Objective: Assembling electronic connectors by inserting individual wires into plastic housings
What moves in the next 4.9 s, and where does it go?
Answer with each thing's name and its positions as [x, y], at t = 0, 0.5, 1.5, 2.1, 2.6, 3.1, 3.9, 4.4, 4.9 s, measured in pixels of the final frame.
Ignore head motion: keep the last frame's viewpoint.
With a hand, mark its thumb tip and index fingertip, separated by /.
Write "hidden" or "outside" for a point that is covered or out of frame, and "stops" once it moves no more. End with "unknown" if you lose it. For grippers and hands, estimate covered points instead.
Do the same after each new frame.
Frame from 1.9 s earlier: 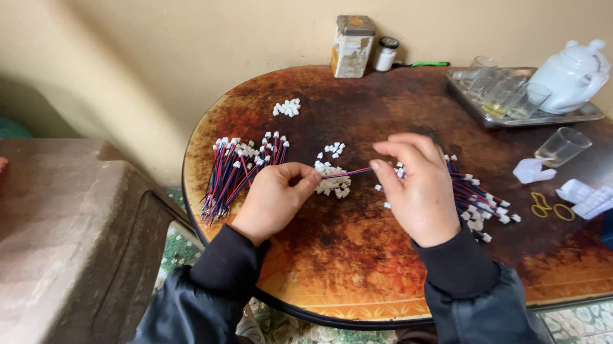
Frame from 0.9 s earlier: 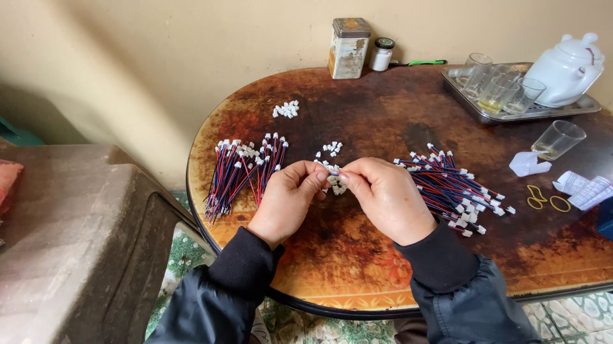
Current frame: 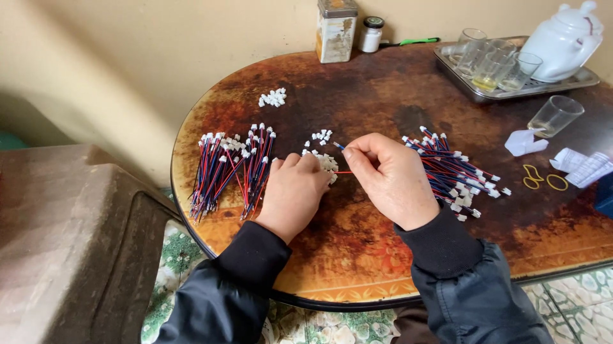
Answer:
red and blue wire pair: [347, 170] [344, 174] [349, 178] [331, 192] [328, 195] [330, 197] stops
left hand: [326, 189]/[327, 182] [328, 186]/[325, 181] [333, 174]/[335, 168] [309, 170]/[316, 167] [309, 175]/[310, 167] [306, 178]/[312, 171] [307, 177]/[311, 168] [309, 178]/[310, 168] [313, 181]/[313, 171]
right hand: [351, 152]/[347, 155] [349, 156]/[345, 159] [353, 160]/[349, 164] [335, 174]/[331, 180] [330, 179]/[328, 186] stops

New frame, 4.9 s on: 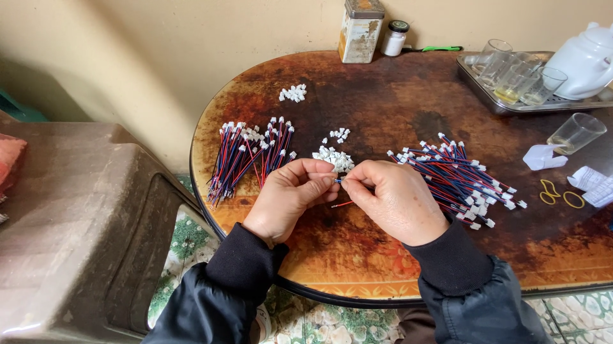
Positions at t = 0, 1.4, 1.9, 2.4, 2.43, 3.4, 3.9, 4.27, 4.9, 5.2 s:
red and blue wire pair: [346, 199] [337, 175] [337, 177] [338, 176] [339, 176] [336, 175] [433, 158] hidden hidden hidden
small white connector housing: [334, 180] [328, 173] [328, 175] [329, 175] [329, 175] [332, 174] [415, 155] hidden hidden hidden
red and blue wire pair: hidden hidden hidden hidden hidden hidden hidden [297, 168] [338, 172] [349, 173]
left hand: [332, 178]/[332, 169] [326, 171]/[332, 170] [326, 171]/[331, 170] [326, 172]/[333, 172] [326, 172]/[333, 171] [331, 173]/[337, 171] [286, 169]/[279, 162] [289, 171]/[286, 173] [342, 179]/[342, 167] [346, 177]/[350, 179]
right hand: [350, 181]/[348, 185] [345, 175]/[338, 174] [343, 181]/[347, 186] [344, 176]/[350, 181] [345, 176]/[351, 181] [339, 177]/[346, 179] [426, 160]/[425, 155] [372, 161]/[370, 163] [358, 167]/[353, 166] [355, 172]/[350, 167]

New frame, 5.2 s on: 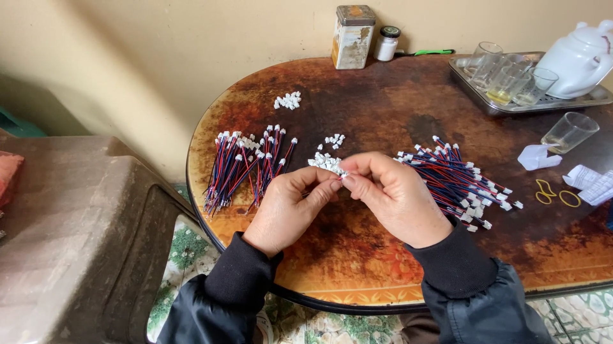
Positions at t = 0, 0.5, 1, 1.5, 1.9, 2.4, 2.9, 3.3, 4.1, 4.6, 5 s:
red and blue wire pair: [340, 178] [349, 171] [339, 183] [331, 178] [332, 175] [336, 181] [335, 182] [351, 189] [342, 194] [333, 201] [341, 207]
left hand: [337, 182]/[342, 184] [311, 180]/[315, 184] [331, 185]/[335, 184] [321, 179]/[325, 182] [321, 176]/[325, 176] [330, 177]/[331, 180] [320, 173]/[324, 175] [332, 190]/[336, 186] [337, 201]/[331, 202] [314, 183]/[317, 176] [322, 185]/[326, 178]
right hand: [346, 177]/[341, 172] [388, 158]/[388, 155] [344, 183]/[345, 183] [340, 178]/[341, 180] [341, 174]/[336, 172] [344, 180]/[339, 179] [345, 176]/[341, 179] [359, 172]/[355, 177] [351, 175]/[348, 179] [344, 185]/[338, 185] [346, 191]/[340, 192]

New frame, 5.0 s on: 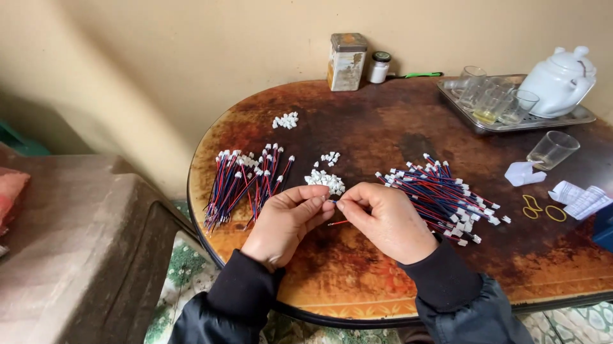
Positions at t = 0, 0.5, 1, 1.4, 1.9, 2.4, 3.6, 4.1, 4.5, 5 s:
left hand: [323, 199]/[327, 192] [329, 203]/[333, 199] [326, 202]/[330, 199] [328, 200]/[332, 203] [320, 198]/[326, 199] [318, 199]/[322, 196] [323, 204]/[329, 202] [328, 204]/[335, 205] [326, 203]/[331, 203] [326, 203]/[331, 201]

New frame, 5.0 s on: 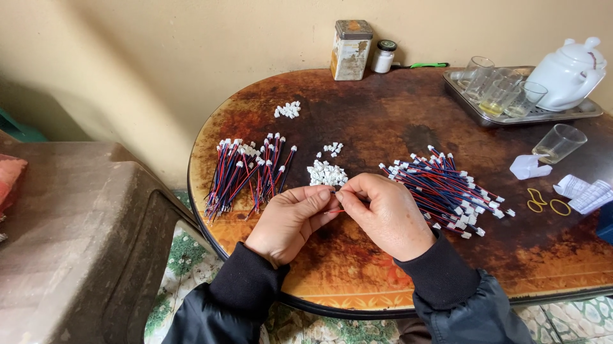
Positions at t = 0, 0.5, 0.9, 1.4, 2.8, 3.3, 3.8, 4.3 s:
left hand: [328, 193]/[333, 191] [325, 189]/[329, 192] [325, 188]/[329, 189] [326, 187]/[328, 187] [317, 188]/[325, 183] [322, 193]/[330, 189] [322, 194]/[331, 190] [326, 196]/[334, 195]

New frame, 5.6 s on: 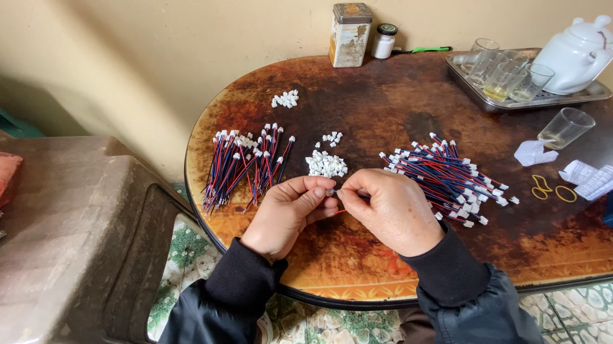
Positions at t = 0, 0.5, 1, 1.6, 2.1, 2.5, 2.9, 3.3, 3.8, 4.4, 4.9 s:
red and blue wire pair: [343, 207] [332, 195] [330, 188] [333, 187] [333, 186] [330, 188] [390, 157] hidden hidden hidden hidden
small white connector housing: [330, 192] [328, 193] [323, 185] [324, 186] [325, 185] [327, 187] [375, 153] hidden hidden hidden hidden
red and blue wire pair: hidden hidden hidden hidden hidden hidden hidden hidden [301, 130] [314, 142] [339, 167]
left hand: [324, 188]/[333, 186] [325, 189]/[334, 186] [317, 180]/[326, 179] [319, 181]/[328, 180] [320, 181]/[329, 180] [324, 183]/[331, 183] [289, 150]/[283, 144] [286, 147]/[280, 148] [297, 137]/[290, 137] [289, 185]/[256, 126] [337, 176]/[339, 174]
right hand: [342, 190]/[346, 195] [336, 192]/[337, 193] [335, 190]/[333, 194] [342, 186]/[347, 196] [341, 183]/[346, 195] [335, 186]/[340, 193] [387, 161]/[387, 159] [407, 159]/[407, 152] [311, 124]/[322, 113] [348, 125]/[336, 118] [344, 167]/[333, 163]

